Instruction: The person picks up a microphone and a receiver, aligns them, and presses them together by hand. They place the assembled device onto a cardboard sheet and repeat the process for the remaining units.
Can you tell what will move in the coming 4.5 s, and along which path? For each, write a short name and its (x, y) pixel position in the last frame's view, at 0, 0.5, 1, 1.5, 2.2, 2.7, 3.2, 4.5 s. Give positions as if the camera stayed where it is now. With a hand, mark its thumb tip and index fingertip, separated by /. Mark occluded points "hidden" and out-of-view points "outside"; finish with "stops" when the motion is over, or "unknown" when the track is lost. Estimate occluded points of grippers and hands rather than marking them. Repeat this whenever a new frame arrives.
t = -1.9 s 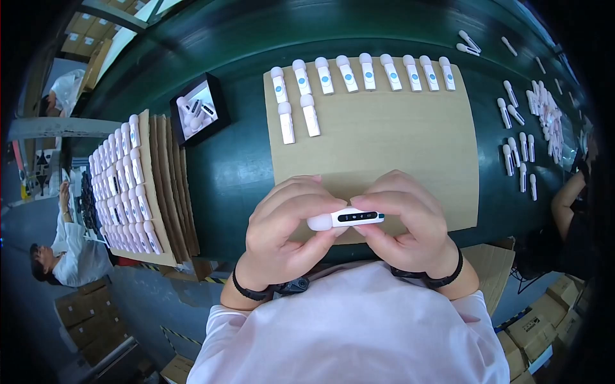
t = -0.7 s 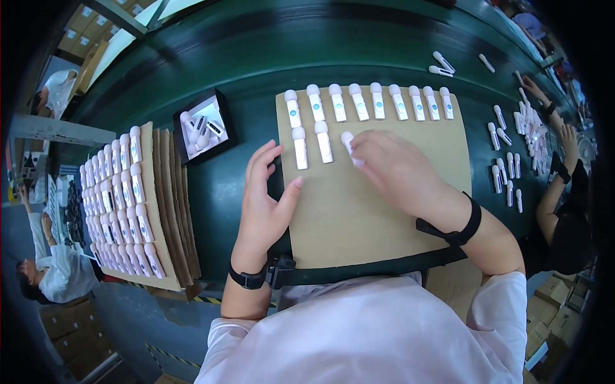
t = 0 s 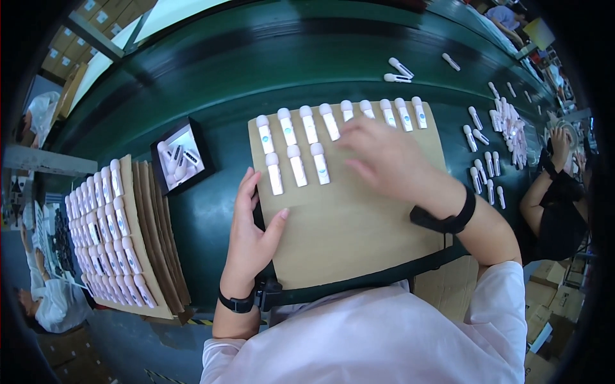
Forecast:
pink microphone-shaped device: (397, 79) (386, 78) (372, 62) (361, 257) (355, 261) (347, 260) (345, 258) (371, 245)
pink microphone-shaped device: (401, 67) (389, 65) (378, 55) (355, 238) (403, 248) (403, 250) (401, 247) (392, 244)
left hand: (284, 212)/(258, 174) (267, 205)/(249, 174) (257, 205)/(247, 178) (331, 263)/(340, 246) (325, 263)/(320, 247) (324, 267)/(317, 249) (325, 266)/(316, 250) (355, 250)/(364, 229)
right hand: (351, 163)/(347, 149) (398, 80)/(394, 73) (388, 72)/(386, 66) (368, 262)/(357, 250) (387, 251)/(384, 232) (378, 254)/(384, 233) (375, 252)/(380, 235) (376, 246)/(377, 229)

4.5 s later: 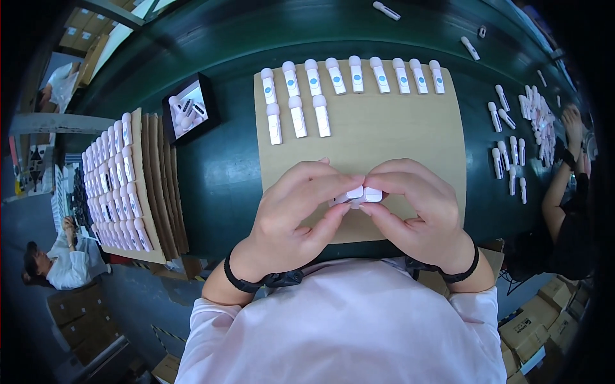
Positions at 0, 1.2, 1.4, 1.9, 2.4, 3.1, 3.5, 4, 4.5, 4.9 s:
pink microphone-shaped device: (349, 195) (342, 112) (343, 112) (344, 117) stops
pink microphone-shaped device: (371, 195) (362, 114) stops
pink microphone-shaped device: (386, 11) (386, 11) (386, 11) (386, 11) (336, 14) outside (54, 102) (31, 164) (132, 165) (107, 193)
pink microphone-shaped device: (470, 48) (470, 48) (470, 48) (470, 48) (418, 27) (413, 6) (413, 12) (513, 83) (373, 284) (358, 311)
left hand: (344, 206)/(354, 183) (342, 145)/(346, 136) (345, 146)/(350, 132) (282, 52)/(282, 36) (335, 14)/(339, 10) (322, 7)/(322, 4) (79, 67)/(70, 83) (47, 144)/(51, 143) (177, 148)/(188, 126) (156, 158)/(159, 147)
right hand: (369, 205)/(368, 183) (374, 143)/(369, 130) (380, 144)/(373, 127) (452, 46)/(450, 41) (441, 47)/(440, 39) (436, 34)/(433, 28) (431, 39)/(427, 34) (460, 59)/(445, 50) (451, 133)/(441, 119) (448, 136)/(438, 121)

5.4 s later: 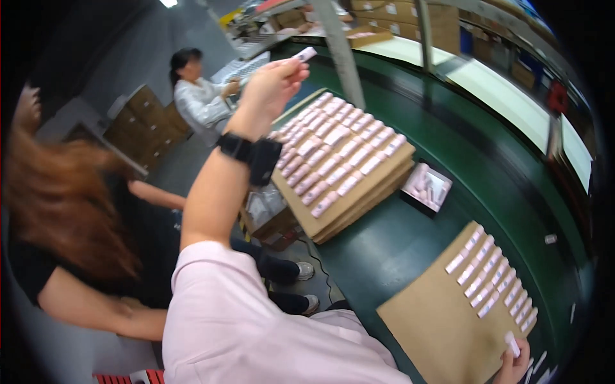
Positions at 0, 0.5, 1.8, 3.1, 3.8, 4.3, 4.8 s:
pink microphone-shaped device: (303, 57) (420, 218) (412, 228) (417, 225) (412, 225) stops
pink microphone-shaped device: (513, 345) (519, 346) (568, 281) hidden (554, 345) outside hidden
pink microphone-shaped device: hidden hidden hidden (532, 196) (550, 332) (508, 383) hidden
left hand: (294, 59)/(301, 61) (401, 207)/(403, 206) (408, 235)/(409, 228) (421, 230)/(419, 224) (413, 230)/(410, 225) (403, 222)/(403, 219) (411, 231)/(409, 226)
right hand: (508, 349)/(512, 338) (515, 352)/(519, 345) (569, 277)/(571, 276) (537, 198)/(536, 188) (547, 347)/(554, 339) outside outside

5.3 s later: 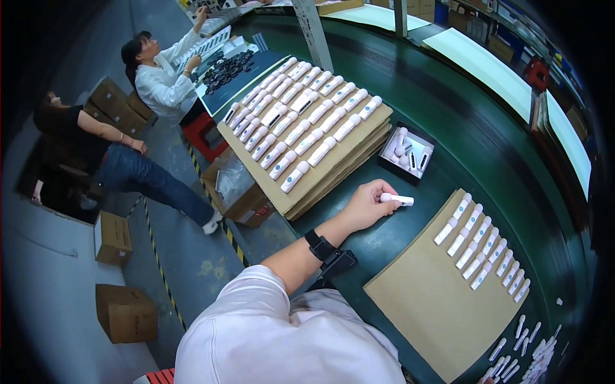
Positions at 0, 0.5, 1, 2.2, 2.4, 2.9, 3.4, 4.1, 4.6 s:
pink microphone-shaped device: (397, 200) (398, 198) (425, 239) hidden hidden hidden hidden hidden hidden
pink microphone-shaped device: hidden hidden hidden (463, 331) (460, 330) (460, 332) (456, 327) (434, 316) (429, 315)
left hand: (399, 206)/(395, 199) (399, 205)/(396, 198) (420, 250)/(421, 236) (200, 30)/(194, 33) (229, 58)/(225, 54) (210, 85)/(212, 86) (344, 130)/(349, 122) (416, 320)/(433, 304) (418, 316)/(434, 305)
right hand: (485, 379)/(491, 378) (492, 373)/(499, 372) (479, 362)/(503, 348) (458, 339)/(465, 326) (457, 339)/(463, 326) (458, 339)/(464, 326) (452, 335)/(456, 323) (430, 327)/(440, 316) (427, 323)/(445, 312)

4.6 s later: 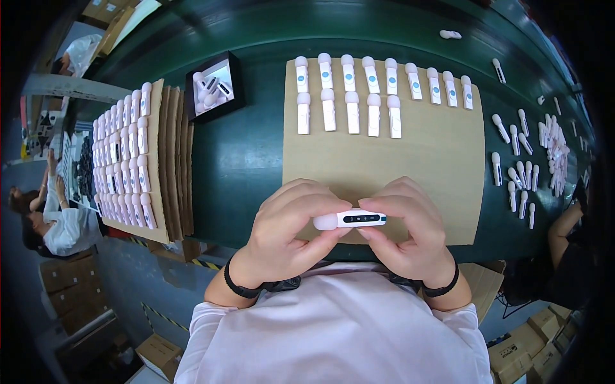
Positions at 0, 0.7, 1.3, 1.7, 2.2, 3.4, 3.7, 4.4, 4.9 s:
pink microphone-shaped device: (350, 220) (362, 218) (426, 134) (419, 130) (419, 119) stops
pink microphone-shaped device: (450, 35) (450, 35) (450, 35) (450, 35) (450, 35) outside (388, 25) (311, 188) (329, 198)
pink microphone-shaped device: (499, 71) (499, 71) (499, 71) (499, 71) (499, 71) (478, 40) (505, 156) (387, 191) (392, 185)
left hand: (343, 228)/(345, 205) (349, 222)/(353, 199) (278, 177)/(275, 161) (264, 160)/(262, 145) (305, 62)/(302, 52) (364, 13)/(360, 4) (392, 63)/(370, 42) (315, 204)/(316, 177) (332, 217)/(329, 191)
right hand: (362, 226)/(365, 203) (366, 223)/(375, 201) (427, 152)/(428, 136) (425, 157)/(423, 146) (466, 103)/(463, 86) (495, 59)/(491, 50) (519, 155)/(505, 138) (392, 208)/(393, 189) (386, 212)/(390, 187)

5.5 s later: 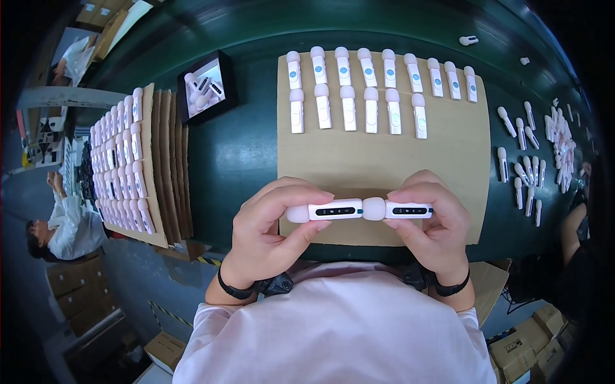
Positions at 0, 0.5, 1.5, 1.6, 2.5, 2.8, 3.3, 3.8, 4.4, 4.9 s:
pink microphone-shaped device: (326, 211) (328, 211) (352, 216) (358, 215) (444, 124) (438, 109) (440, 117) stops
pink microphone-shaped device: (397, 209) (400, 210) (373, 216) (380, 215) (465, 137) (459, 120) stops
pink microphone-shaped device: (468, 40) (468, 40) (468, 40) (468, 40) (468, 40) (468, 40) (468, 40) (361, 16) (363, 9) (335, 209)
pink microphone-shaped device: (525, 60) (525, 60) (525, 60) (525, 60) (525, 60) (525, 60) (525, 60) (466, 19) (531, 37) (427, 208)
left hand: (324, 224)/(323, 199) (324, 223)/(323, 201) (340, 218)/(354, 199) (345, 218)/(357, 197) (438, 167)/(445, 157) (436, 154)/(443, 143) (421, 138)/(430, 118) (345, 21)/(337, 17) (338, 3)/(351, 6) (323, 222)/(323, 195)
right hand: (387, 218)/(391, 197) (387, 218)/(390, 197) (370, 216)/(365, 197) (374, 217)/(372, 196) (464, 163)/(467, 156) (461, 151)/(463, 144) (488, 87)/(485, 70) (466, 31)/(458, 19) (496, 119)/(487, 91) (406, 218)/(415, 196)

